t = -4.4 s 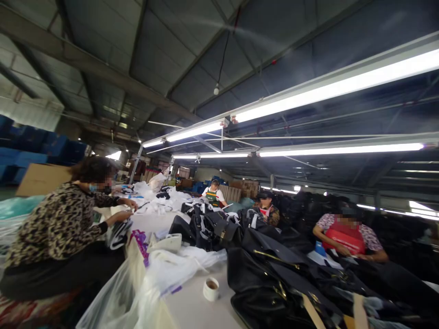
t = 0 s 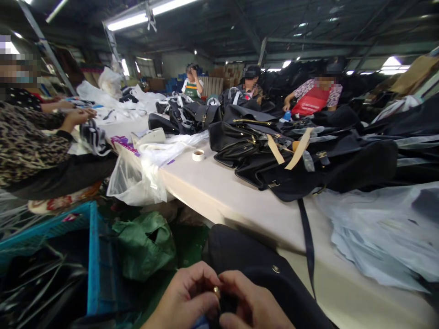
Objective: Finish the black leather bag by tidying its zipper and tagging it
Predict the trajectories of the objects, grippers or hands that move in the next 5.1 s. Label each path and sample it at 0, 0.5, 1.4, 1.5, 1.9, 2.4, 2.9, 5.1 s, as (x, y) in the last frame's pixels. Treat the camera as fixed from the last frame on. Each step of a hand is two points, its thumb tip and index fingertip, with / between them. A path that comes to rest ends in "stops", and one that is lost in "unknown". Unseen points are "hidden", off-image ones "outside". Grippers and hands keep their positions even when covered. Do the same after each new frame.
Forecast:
black leather bag: (257, 274) (254, 276) (257, 274) (257, 274) (259, 274) (260, 276) (258, 278) (274, 293)
left hand: (221, 304)/(215, 292) (211, 297)/(211, 297) (196, 268)/(191, 291) (205, 277)/(207, 283) (214, 283)/(214, 290) (217, 277)/(212, 294) (216, 287)/(214, 303) unknown
right hand: (225, 320)/(212, 292) (214, 309)/(214, 317) (220, 296)/(223, 311) (221, 291)/(224, 308) (219, 293)/(223, 309) (221, 291)/(224, 310) (211, 293)/(217, 307) (301, 300)/(282, 300)

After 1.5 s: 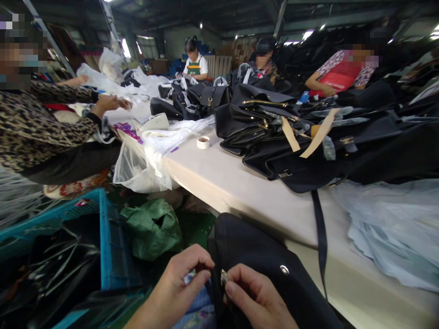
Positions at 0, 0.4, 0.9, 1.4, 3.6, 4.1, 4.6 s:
black leather bag: (264, 270) (266, 269) (267, 272) (265, 273) (282, 290) (291, 293) (308, 286)
left hand: (208, 269)/(210, 275) (218, 276)/(218, 282) (221, 270)/(215, 286) (219, 282)/(217, 297) unknown
right hand: (224, 284)/(228, 300) (223, 286)/(226, 300) (225, 284)/(227, 301) (215, 284)/(220, 297) (313, 300)/(291, 298) outside/(293, 280) (365, 295)/(345, 274)

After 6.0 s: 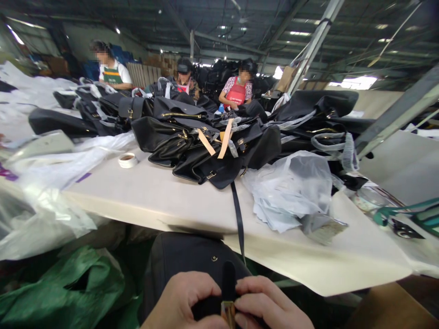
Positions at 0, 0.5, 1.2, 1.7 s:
black leather bag: (202, 279) (199, 290) (197, 293) (198, 297)
left hand: outside/(220, 324) outside (217, 327)/(227, 305) (215, 324)/(223, 304)

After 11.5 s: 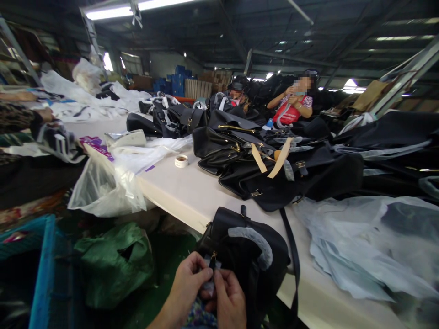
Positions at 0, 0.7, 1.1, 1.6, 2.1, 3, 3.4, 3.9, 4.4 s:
left hand: (214, 268)/(204, 269) (215, 270)/(213, 268) (215, 272)/(213, 270) (214, 272)/(206, 273) (209, 276)/(209, 278) (218, 261)/(213, 271) (218, 263)/(212, 271) (218, 261)/(212, 271) (215, 261)/(212, 271)
right hand: (216, 268)/(210, 275) (218, 271)/(216, 266) (219, 270)/(215, 266) (215, 267)/(211, 275) (216, 265)/(209, 272) (209, 268)/(211, 273) (205, 283)/(212, 281) (208, 276)/(208, 285) (221, 266)/(211, 271)

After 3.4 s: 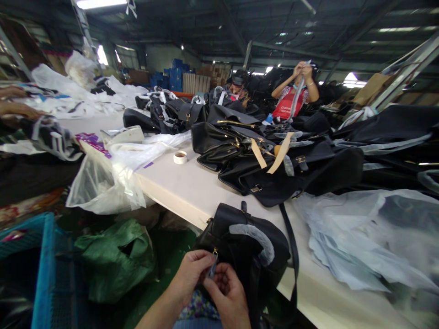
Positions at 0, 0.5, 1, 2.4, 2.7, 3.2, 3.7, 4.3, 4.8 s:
right hand: (206, 278)/(212, 276) (208, 272)/(208, 280) (221, 261)/(211, 266) outside outside outside unknown

